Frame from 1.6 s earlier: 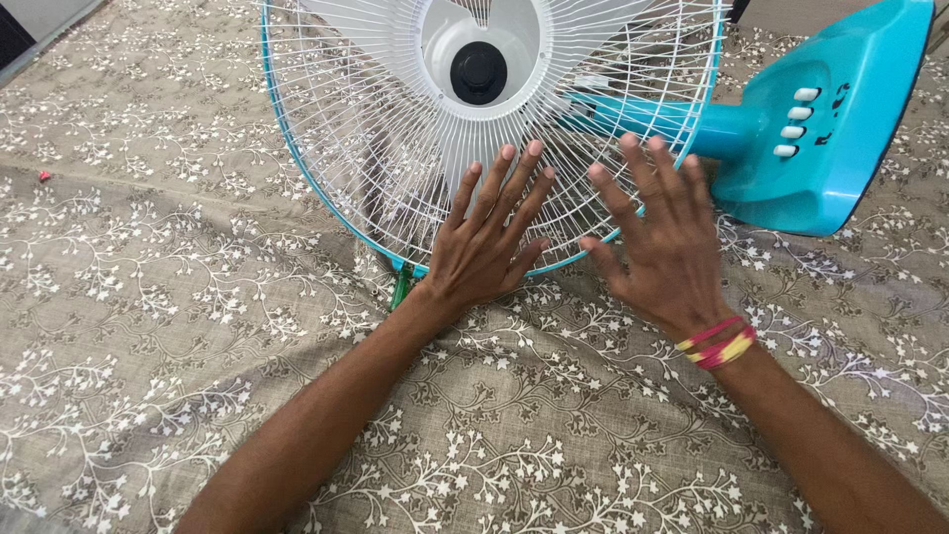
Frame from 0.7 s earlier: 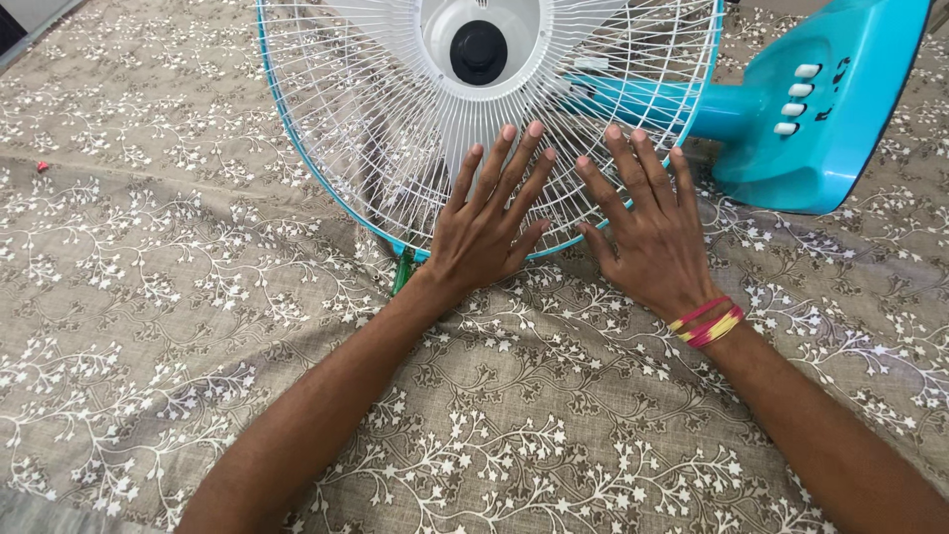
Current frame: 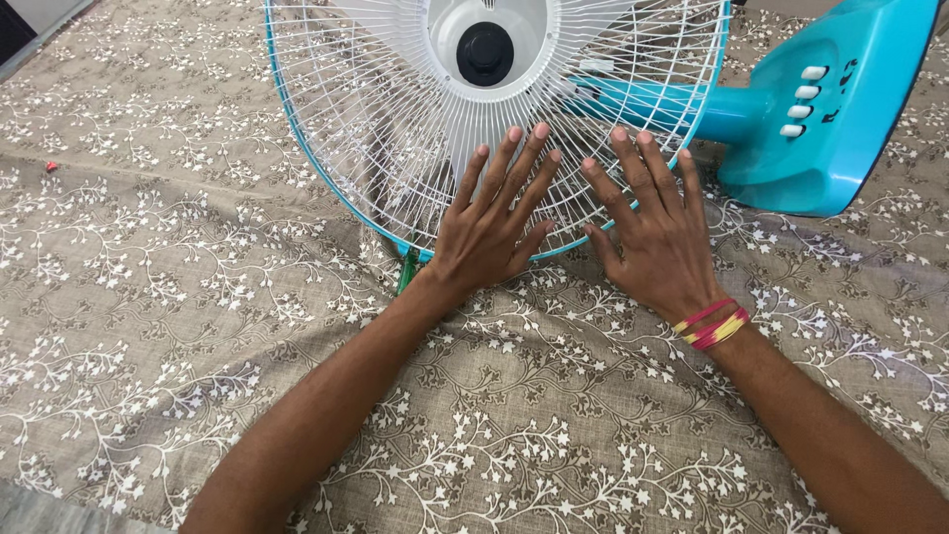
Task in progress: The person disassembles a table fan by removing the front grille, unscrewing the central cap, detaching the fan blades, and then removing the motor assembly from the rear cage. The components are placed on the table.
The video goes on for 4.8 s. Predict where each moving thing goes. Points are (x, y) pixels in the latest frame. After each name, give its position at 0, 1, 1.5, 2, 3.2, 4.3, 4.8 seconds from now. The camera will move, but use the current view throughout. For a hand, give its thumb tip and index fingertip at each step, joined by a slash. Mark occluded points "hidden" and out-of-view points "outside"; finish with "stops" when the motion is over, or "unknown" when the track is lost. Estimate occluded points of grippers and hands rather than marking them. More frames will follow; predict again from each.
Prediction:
white wire front grille: (486, 33) (508, 39) (509, 14) (517, 17) outside outside (75, 276)
turquoise table fan body with rear cage: (660, 104) (663, 102) (649, 98) (647, 99) (489, 142) stops
left hand: (554, 220)/(554, 155) (564, 194)/(568, 127) (379, 57)/(300, 24) (335, 53)/(286, 31) (248, 29)/(220, 15) outside outside
right hand: (582, 227)/(584, 160) (600, 220)/(604, 138) (654, 144)/(715, 80) (661, 121)/(713, 55) (661, 119)/(697, 48) (301, 95)/outside (333, 219)/(252, 171)

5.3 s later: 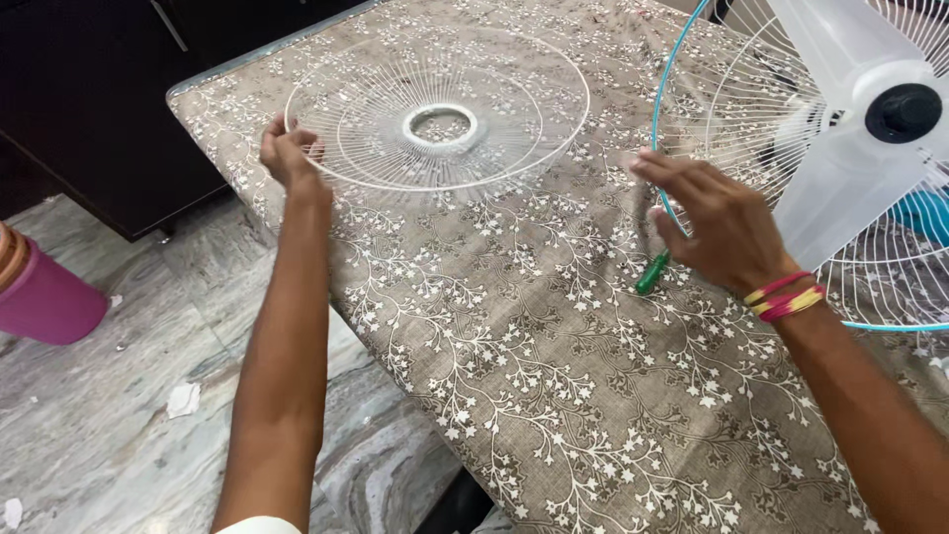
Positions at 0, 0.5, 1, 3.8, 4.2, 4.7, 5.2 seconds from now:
white wire front grille: (440, 126) (454, 115) (464, 117) stops
black round blade cap: (902, 114) (902, 114) (902, 114) (908, 121) (915, 114) (920, 112) (925, 108)
translucent three-blade fan rotor: (881, 113) (881, 113) (881, 113) (859, 131) (879, 119) (883, 118) (896, 106)
left hand: (313, 139)/(290, 115) (345, 142)/(322, 141) (561, 113)/(555, 84) (797, 199)/(823, 92) (871, 241)/(817, 125) (859, 208)/(823, 142) (811, 156)/(846, 75)
right hand: (656, 214)/(639, 165) (604, 250)/(590, 200) (777, 248)/(787, 199) (892, 117)/(925, 108) (906, 105)/(939, 103) (906, 105)/(943, 107) (890, 101)/outside

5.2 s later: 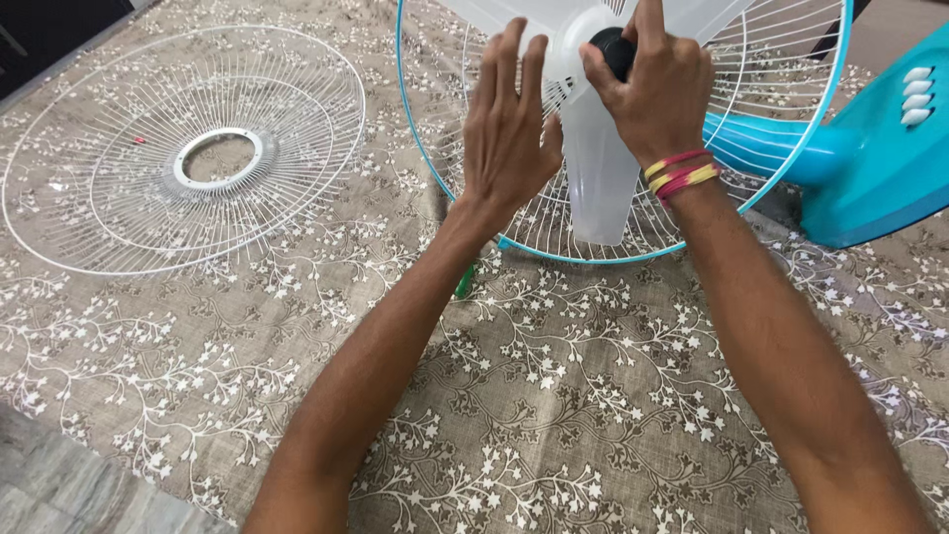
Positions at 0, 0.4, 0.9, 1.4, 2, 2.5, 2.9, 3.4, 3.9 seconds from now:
translucent three-blade fan rotor: (590, 56) (589, 50) (593, 44) (592, 44) (597, 51) stops
left hand: (548, 117)/(535, 38) (552, 135)/(561, 46) (554, 138)/(559, 50) (559, 137)/(559, 54) (590, 142)/(566, 84) (590, 129)/(545, 56) (590, 135)/(582, 50) (589, 142)/(579, 51) (588, 140)/(572, 49)
right hand: (584, 53)/(632, 41) (573, 63)/(632, 40) (591, 80)/(622, 37) (589, 75)/(613, 17) (590, 76)/(619, 27) (592, 79)/(626, 22) (591, 87)/(628, 41) (587, 91)/(624, 22) (584, 91)/(624, 30)

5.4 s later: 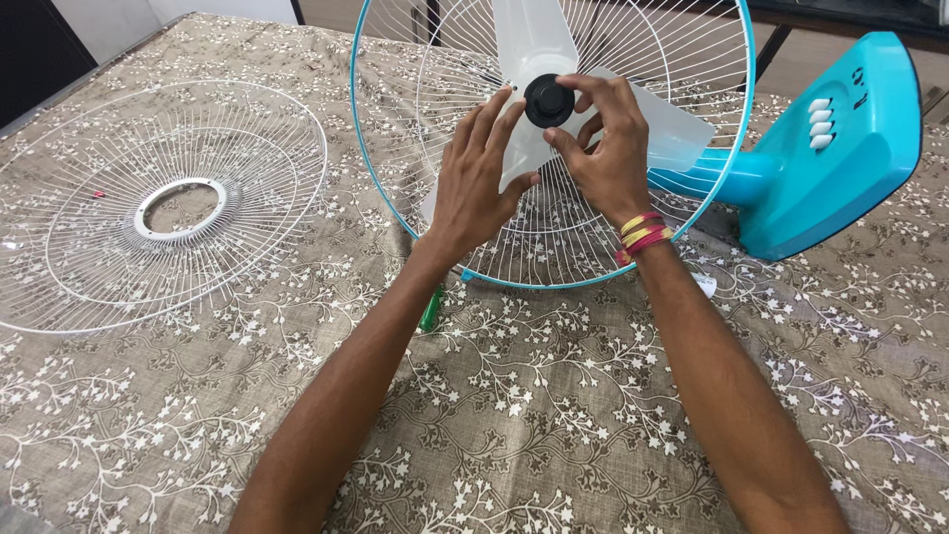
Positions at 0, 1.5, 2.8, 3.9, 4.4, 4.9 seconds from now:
left hand: (538, 182)/(516, 99) (543, 182)/(513, 95) (531, 184)/(517, 97) (527, 191)/(514, 99) stops
right hand: (541, 135)/(563, 85) (543, 134)/(561, 78) (545, 134)/(556, 79) stops

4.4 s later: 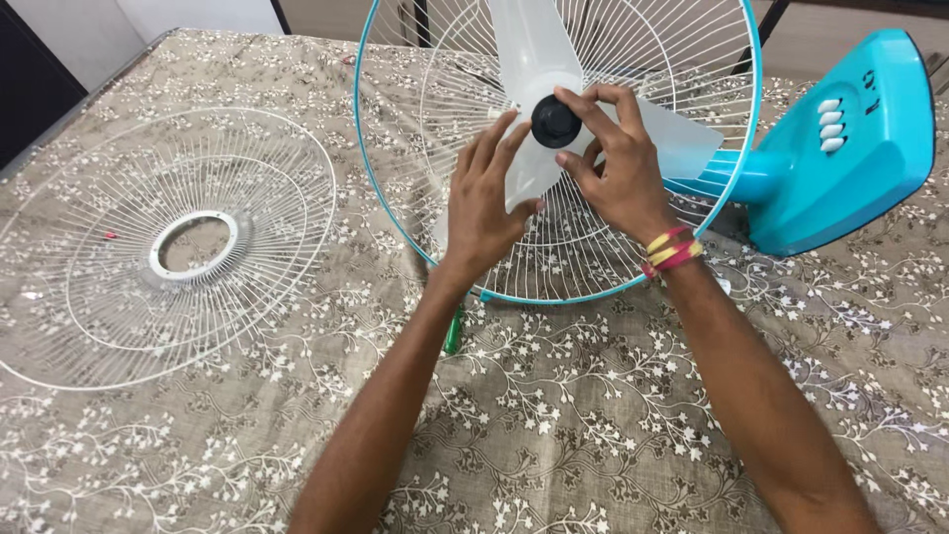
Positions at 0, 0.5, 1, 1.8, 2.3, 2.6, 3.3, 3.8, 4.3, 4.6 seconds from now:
translucent three-blade fan rotor: (550, 116) (550, 118) (553, 115) (531, 114) (561, 110) (559, 111) (557, 113) (555, 114) stops
right hand: (556, 164)/(556, 92) (562, 157)/(560, 96) (563, 158)/(563, 95) (544, 163)/(549, 90) (570, 160)/(580, 89) (568, 159)/(577, 90) (566, 162)/(574, 93) (566, 167)/(582, 78) (552, 134)/(584, 105) (539, 153)/(543, 119)

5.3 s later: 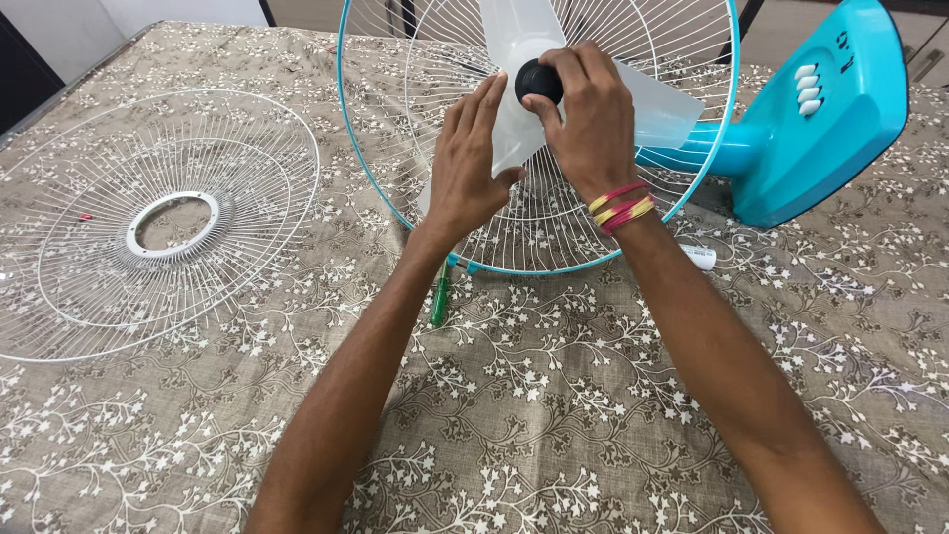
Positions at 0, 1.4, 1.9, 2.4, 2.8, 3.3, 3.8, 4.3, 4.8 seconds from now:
right hand: (523, 102)/(545, 64) (539, 85)/(561, 76) (531, 103)/(537, 66) (533, 108)/(545, 66) stops

